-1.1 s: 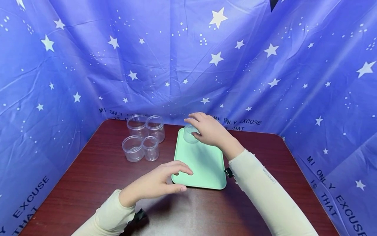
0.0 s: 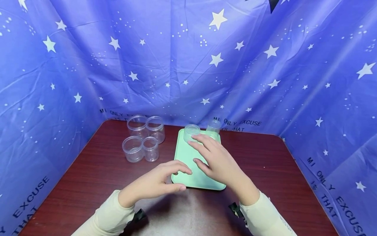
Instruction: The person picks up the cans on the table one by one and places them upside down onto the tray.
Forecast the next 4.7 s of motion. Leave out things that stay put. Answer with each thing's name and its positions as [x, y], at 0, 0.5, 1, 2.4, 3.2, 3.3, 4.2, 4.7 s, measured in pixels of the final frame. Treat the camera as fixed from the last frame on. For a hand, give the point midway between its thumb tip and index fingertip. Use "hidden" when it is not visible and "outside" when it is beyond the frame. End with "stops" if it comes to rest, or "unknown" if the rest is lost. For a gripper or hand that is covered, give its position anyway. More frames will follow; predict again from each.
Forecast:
left hand: [193, 182] [195, 184] [193, 182] [183, 168] [176, 158] [174, 157] [166, 145] [163, 144]
right hand: [196, 151] [201, 161] [207, 164] [213, 162] [212, 164] stops

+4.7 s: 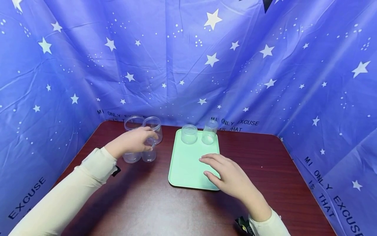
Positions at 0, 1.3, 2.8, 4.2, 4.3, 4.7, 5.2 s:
tall narrow clear plastic jar: [148, 150] [149, 150] [150, 144] [158, 133] [159, 133] [162, 134] [167, 138]
left hand: [159, 145] [157, 149] [155, 143] [157, 132] [158, 133] [160, 136] [164, 141]
right hand: [207, 167] [207, 169] [210, 168] [213, 163] [214, 163] [215, 161] [218, 158]

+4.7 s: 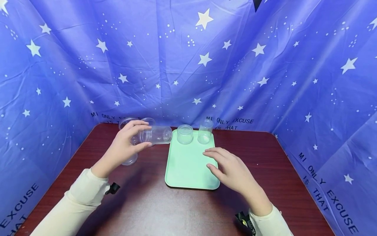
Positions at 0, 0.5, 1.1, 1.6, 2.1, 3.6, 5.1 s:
tall narrow clear plastic jar: [156, 135] [161, 139] [172, 145] [179, 152] [182, 155] [186, 161] [187, 161]
left hand: [155, 137] [159, 142] [167, 149] [173, 154] [175, 158] [178, 163] [178, 163]
right hand: [210, 160] [213, 157] [216, 153] [216, 152] [214, 155] [204, 166] [205, 167]

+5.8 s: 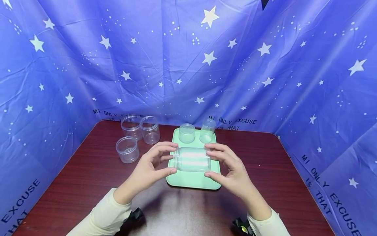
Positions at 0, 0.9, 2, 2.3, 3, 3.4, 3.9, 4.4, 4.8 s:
tall narrow clear plastic jar: [192, 160] [202, 153] [209, 138] [211, 134] [210, 133] [209, 131] [209, 134] [209, 138] [207, 141]
left hand: [180, 161] [181, 162] [185, 169] [186, 174] stops
right hand: [211, 166] [222, 158] [224, 140] [225, 133] [218, 129] [213, 128] [214, 129] [214, 133] [211, 135]

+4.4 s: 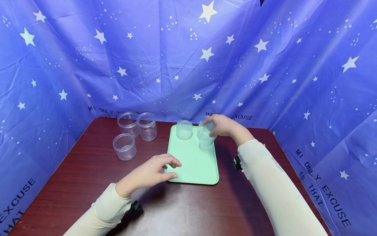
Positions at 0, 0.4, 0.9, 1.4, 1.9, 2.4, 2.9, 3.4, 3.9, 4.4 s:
tall narrow clear plastic jar: [207, 134] [205, 138] [204, 140] stops
right hand: [212, 130] [209, 132] [208, 135] [208, 137] [208, 138] [209, 138] [208, 138] [207, 136] [208, 131] [206, 138]

